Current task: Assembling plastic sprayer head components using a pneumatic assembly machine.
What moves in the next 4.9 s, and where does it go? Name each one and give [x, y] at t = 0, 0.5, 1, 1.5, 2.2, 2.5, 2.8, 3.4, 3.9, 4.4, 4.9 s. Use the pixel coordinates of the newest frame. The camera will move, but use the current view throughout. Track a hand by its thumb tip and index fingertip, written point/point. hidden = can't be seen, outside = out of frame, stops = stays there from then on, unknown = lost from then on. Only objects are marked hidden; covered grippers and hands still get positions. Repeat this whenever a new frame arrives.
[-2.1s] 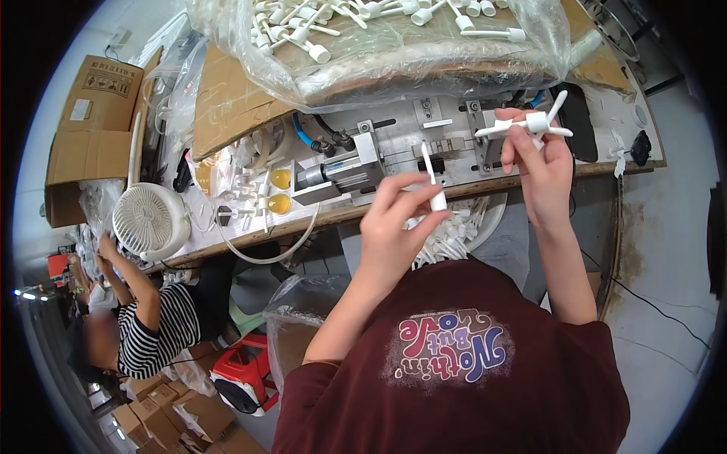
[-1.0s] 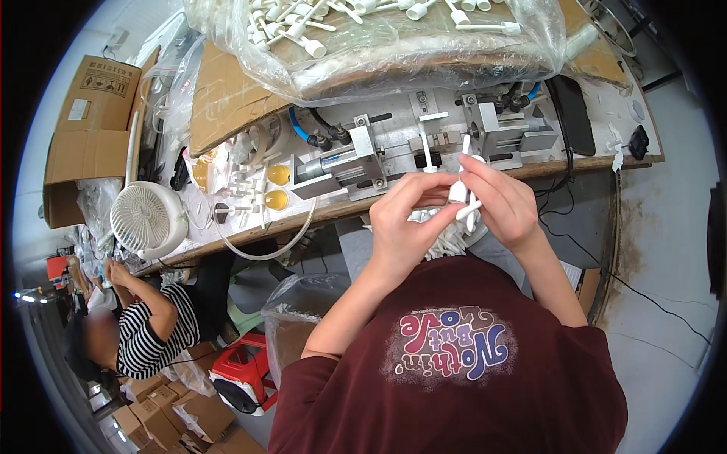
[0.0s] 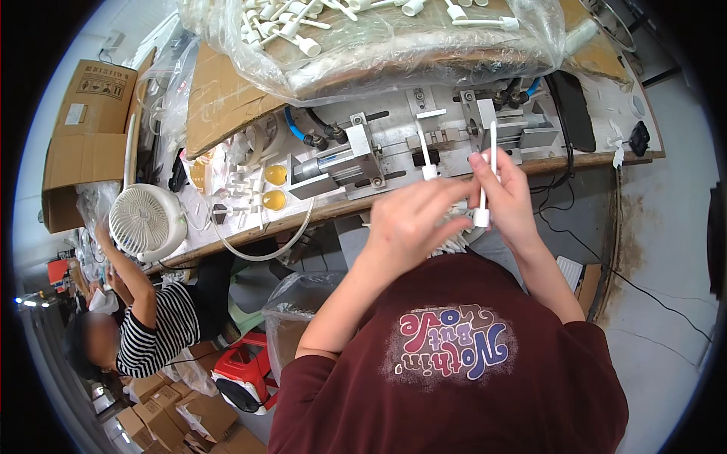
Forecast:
bunch of white sprayer nozzles: [486, 187] [478, 148] [500, 166] [469, 175] [424, 139] [422, 138] [431, 189] hidden hidden hidden hidden
white plastic sprayer nozzle: hidden [448, 178] [424, 140] [427, 152] hidden hidden hidden hidden hidden hidden hidden
white plastic sprayer nozzle: [493, 23] [493, 23] [493, 23] [493, 23] [489, 25] [494, 52] [457, 160] [425, 151] [424, 181] hidden hidden
white plastic sprayer nozzle: [299, 43] [299, 43] [299, 43] [299, 43] [299, 43] [299, 43] [299, 43] [303, 43] [364, 70] [426, 148] [422, 138]
bunch of white sprayer nozzles: hidden hidden hidden hidden hidden hidden hidden hidden hidden [411, 20] outside
left hand: [461, 216]/[462, 184] [448, 214]/[458, 186] [428, 182]/[431, 164] [458, 211]/[467, 182] [432, 184]/[433, 166] [434, 188]/[432, 168] [362, 101]/[347, 85] [329, 45]/[309, 39] [375, 96]/[362, 70] [433, 190]/[435, 172] [431, 183]/[430, 166]
right hand: [473, 158]/[472, 175] [469, 145]/[458, 166] [503, 157]/[485, 178] [469, 171]/[453, 165] [508, 31]/[500, 16] [510, 77]/[503, 58] [450, 202]/[466, 172] [429, 182]/[435, 170] [406, 24]/[401, 4] [423, 19]/[399, 7] outside

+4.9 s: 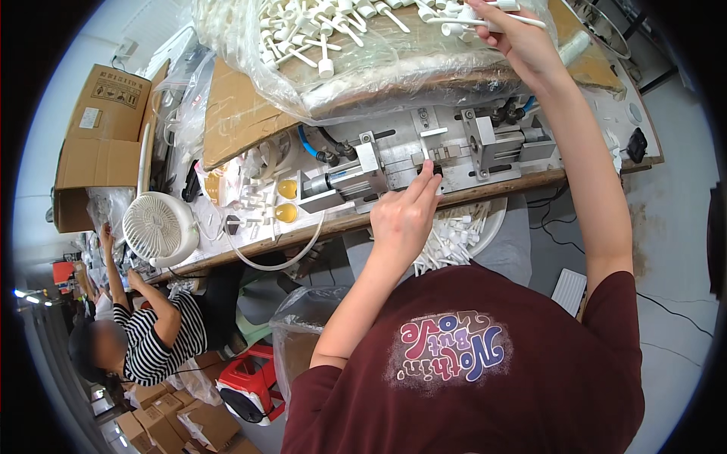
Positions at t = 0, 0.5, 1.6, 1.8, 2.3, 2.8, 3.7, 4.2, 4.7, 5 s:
bunch of white sprayer nozzles: [483, 19] [479, 156] [515, 168] [482, 177] [511, 179] [510, 191] [507, 189] [488, 185] [435, 180] [427, 159]
white plastic sprayer nozzle: hidden [457, 151] [427, 160] [429, 169] hidden hidden hidden hidden hidden hidden
white plastic sprayer nozzle: hidden hidden hidden hidden hidden hidden [430, 175] [427, 159] hidden hidden
left hand: [435, 197]/[434, 182] [449, 187]/[447, 154] [448, 206]/[445, 184] [468, 210]/[464, 185] [434, 208]/[435, 187] [435, 198]/[437, 179] [436, 204]/[433, 184] [443, 207]/[438, 180] [444, 216]/[441, 193] [434, 199]/[432, 182]
right hand: [475, 4]/[473, 9] [455, 146]/[451, 151] [501, 158]/[493, 144] [466, 169]/[453, 158] [493, 165]/[488, 152] [485, 180]/[484, 165] [475, 189]/[485, 201] [490, 184]/[483, 209] [452, 145]/[468, 159] [445, 33]/[462, 17]

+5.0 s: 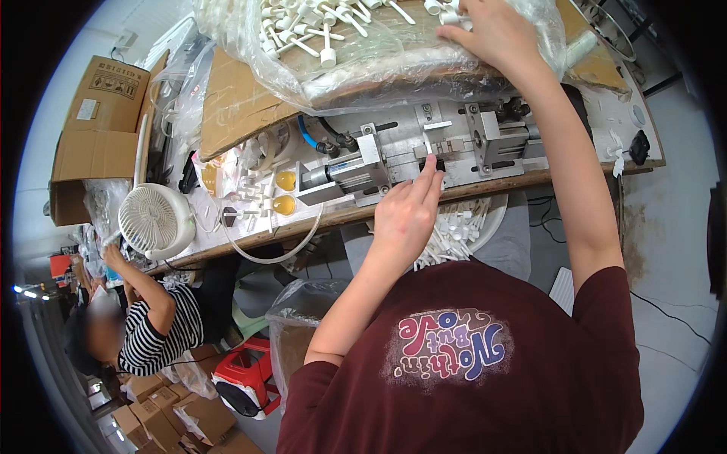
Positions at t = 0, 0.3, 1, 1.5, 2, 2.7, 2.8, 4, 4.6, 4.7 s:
white plastic sprayer nozzle: hidden [464, 25] [436, 169] [429, 151] hidden hidden hidden hidden hidden hidden
white plastic sprayer nozzle: [457, 18] [452, 24] [492, 157] [493, 159] [437, 170] [426, 212] [426, 212] hidden hidden hidden
left hand: [435, 194]/[434, 175] [437, 193]/[436, 175] [440, 198]/[438, 177] [439, 193]/[439, 175] [439, 257]/[441, 238] [424, 269]/[400, 223] [427, 265]/[403, 220] [382, 225]/[360, 211] [368, 214]/[357, 206] [369, 216]/[356, 207]
right hand: [451, 26]/[469, 11] [451, 31]/[457, 18] [470, 162]/[472, 148] [484, 188]/[489, 157] [449, 200]/[445, 186] [462, 256]/[462, 214] [462, 258]/[463, 213] [482, 244]/[485, 220] [460, 262]/[451, 254] [459, 263]/[450, 255]

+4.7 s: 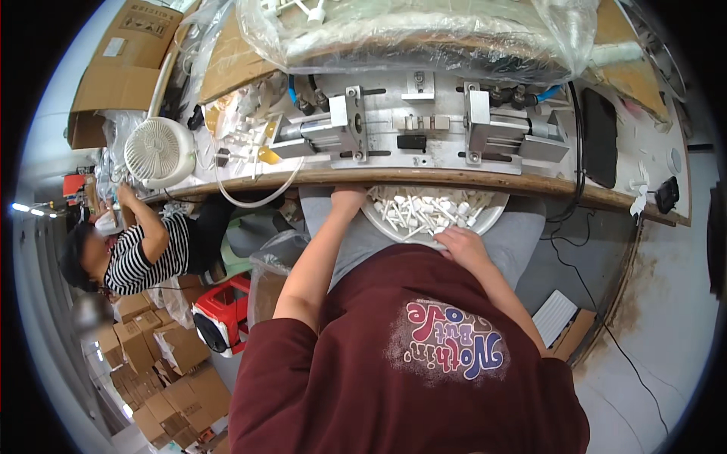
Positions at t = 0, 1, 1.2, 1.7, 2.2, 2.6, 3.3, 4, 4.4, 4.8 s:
left hand: [369, 180]/[360, 168] [377, 203]/[369, 191] [395, 236]/[382, 207] [220, 441]/[172, 422] [299, 387]/[253, 374] [385, 254]/[372, 236] [397, 232]/[379, 202] [396, 232]/[384, 209] stops
right hand: [445, 251]/[437, 240] [445, 247]/[444, 243] [438, 248]/[437, 244] outside [386, 330]/[369, 293] outside outside outside outside outside

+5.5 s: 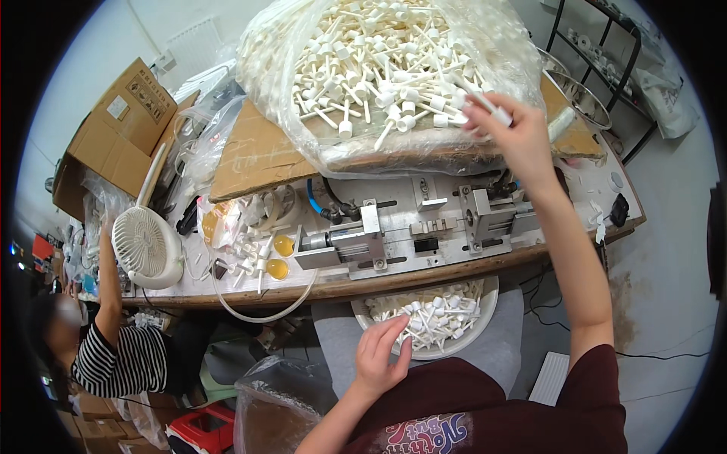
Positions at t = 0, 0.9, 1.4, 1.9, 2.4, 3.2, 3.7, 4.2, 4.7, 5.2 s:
white plastic sprayer nozzle: [468, 102] [427, 243] [425, 229] [425, 228] [428, 251] hidden hidden hidden hidden hidden
white plastic sprayer nozzle: [488, 106] [490, 249] [486, 244] [501, 258] [458, 251] [425, 230] hidden hidden hidden hidden
white plastic sprayer nozzle: hidden hidden hidden hidden hidden [416, 122] [413, 120] [402, 195] [422, 235] [426, 232]
bunch of white sprayer nozzles: hidden hidden hidden hidden hidden hidden [456, 115] [453, 109] [493, 173] [491, 236]
left hand: [408, 338]/[402, 318] [423, 274]/[430, 254] [427, 272]/[431, 251] [426, 272]/[430, 255] [423, 198]/[425, 177] [416, 124]/[399, 116] [415, 125]/[411, 113] [414, 228]/[405, 201] [435, 271]/[435, 253] [431, 277]/[433, 256]
right hand: [467, 114]/[464, 106] [485, 257]/[477, 274] [489, 265]/[487, 240] [468, 293]/[483, 265] [462, 281]/[463, 259] [432, 275]/[437, 262] [465, 120]/[467, 104] [457, 114]/[464, 109] [477, 185]/[475, 194] [476, 250]/[472, 243]

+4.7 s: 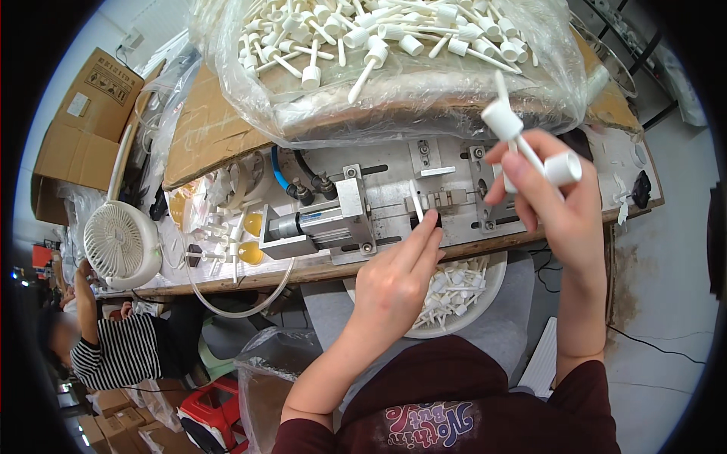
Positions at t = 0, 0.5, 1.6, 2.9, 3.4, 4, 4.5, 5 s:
bunch of white sprayer nozzles: [523, 142] [510, 221] [511, 260] [511, 273] [476, 263] [423, 217] [427, 228] hidden
left hand: [436, 255]/[436, 234] [431, 261]/[433, 237] [423, 255]/[429, 232] [429, 264]/[435, 240] [431, 255]/[434, 232] [442, 342]/[440, 319] [454, 348]/[450, 327] [452, 357]/[446, 339]
right hand: [501, 158]/[494, 167] [491, 242]/[485, 230] [481, 271]/[481, 257] [481, 324]/[490, 239] [465, 300]/[480, 270] [442, 257]/[442, 245] [436, 154]/[434, 124] [395, 40]/[379, 23]

